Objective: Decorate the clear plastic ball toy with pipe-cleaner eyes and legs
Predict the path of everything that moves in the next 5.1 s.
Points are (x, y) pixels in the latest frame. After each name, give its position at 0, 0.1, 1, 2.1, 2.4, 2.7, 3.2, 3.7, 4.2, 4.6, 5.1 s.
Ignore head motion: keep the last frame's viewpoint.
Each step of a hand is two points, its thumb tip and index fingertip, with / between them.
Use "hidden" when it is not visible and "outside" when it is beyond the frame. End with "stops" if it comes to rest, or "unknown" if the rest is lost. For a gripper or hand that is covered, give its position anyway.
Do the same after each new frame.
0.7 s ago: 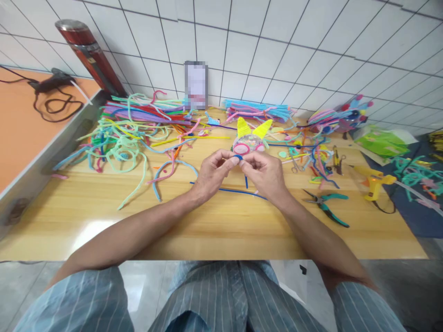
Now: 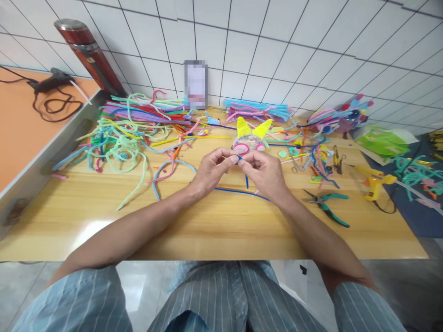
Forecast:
coiled dark blue pipe cleaner: (239, 158) (240, 158) (239, 165) (245, 178) (246, 181) (244, 181) (245, 181) (246, 180) (245, 179) (243, 177) (245, 174)
left hand: (241, 158)/(235, 162) (242, 159)/(235, 161) (242, 163)/(236, 167) (248, 177)/(240, 181) (247, 182)/(243, 183) (245, 179)/(239, 182) (247, 184)/(243, 184) (248, 181)/(243, 181) (249, 178)/(240, 181) (251, 184)/(242, 182) (249, 178)/(239, 177)
right hand: (238, 162)/(240, 167) (240, 161)/(243, 168) (240, 167)/(243, 172) (245, 180)/(246, 184) (248, 182)/(248, 189) (244, 182)/(246, 187) (248, 182)/(247, 189) (248, 182)/(249, 188) (247, 182)/(249, 188) (249, 181)/(249, 186) (247, 181)/(249, 184)

